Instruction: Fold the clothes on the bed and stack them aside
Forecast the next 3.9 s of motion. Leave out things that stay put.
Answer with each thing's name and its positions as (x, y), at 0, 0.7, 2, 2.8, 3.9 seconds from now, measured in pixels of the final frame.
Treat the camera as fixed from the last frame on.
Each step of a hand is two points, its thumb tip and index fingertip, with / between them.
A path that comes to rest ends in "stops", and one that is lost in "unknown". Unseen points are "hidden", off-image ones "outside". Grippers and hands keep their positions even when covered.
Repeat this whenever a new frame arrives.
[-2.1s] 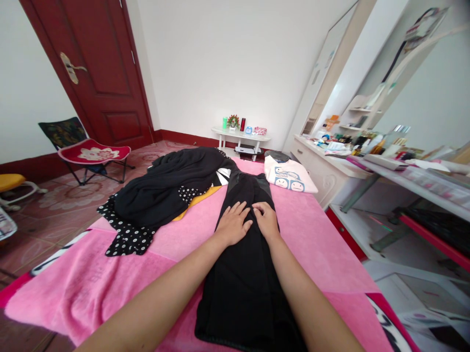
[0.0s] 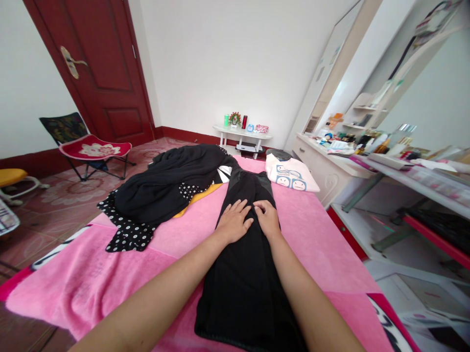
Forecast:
black long-sleeved top: (246, 247) (246, 247) (246, 247) (248, 248) (253, 223)
right hand: (258, 207)/(253, 206) (258, 207)/(253, 205) (257, 207)/(253, 205) (263, 228)/(256, 215) (281, 217)/(276, 206)

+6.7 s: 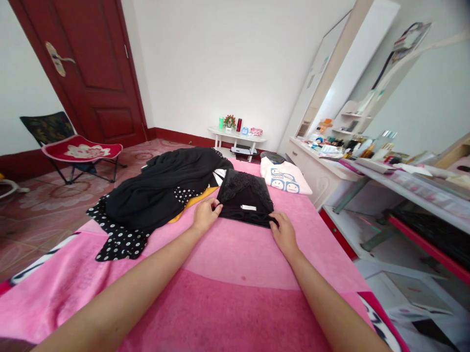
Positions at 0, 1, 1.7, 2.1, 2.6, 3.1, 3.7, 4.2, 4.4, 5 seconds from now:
left hand: (221, 206)/(219, 208) (237, 196)/(239, 189) (236, 201)/(237, 192) (234, 201)/(235, 193) stops
right hand: (273, 222)/(268, 216) (262, 220)/(262, 223) (259, 209)/(262, 202) stops

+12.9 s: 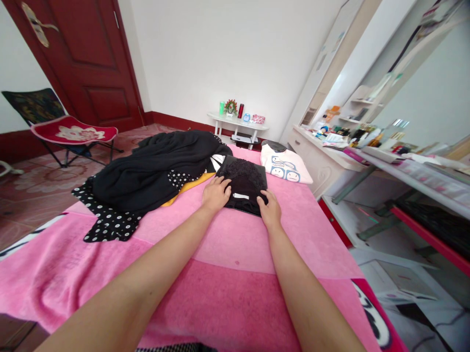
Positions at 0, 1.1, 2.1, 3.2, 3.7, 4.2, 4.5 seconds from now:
black long-sleeved top: (242, 186) (242, 186) (241, 187) (253, 199) (260, 205) (271, 205) (299, 149)
left hand: (229, 187)/(231, 181) (229, 187)/(230, 181) (226, 185)/(219, 177) (247, 215)/(254, 215) (236, 190)/(238, 182) (242, 186)/(238, 177) (242, 185)/(238, 176)
right hand: (260, 198)/(260, 191) (260, 197)/(260, 192) (260, 198)/(265, 187) (256, 202)/(261, 196) (266, 204)/(265, 198) (276, 196)/(274, 193) (301, 151)/(304, 151)

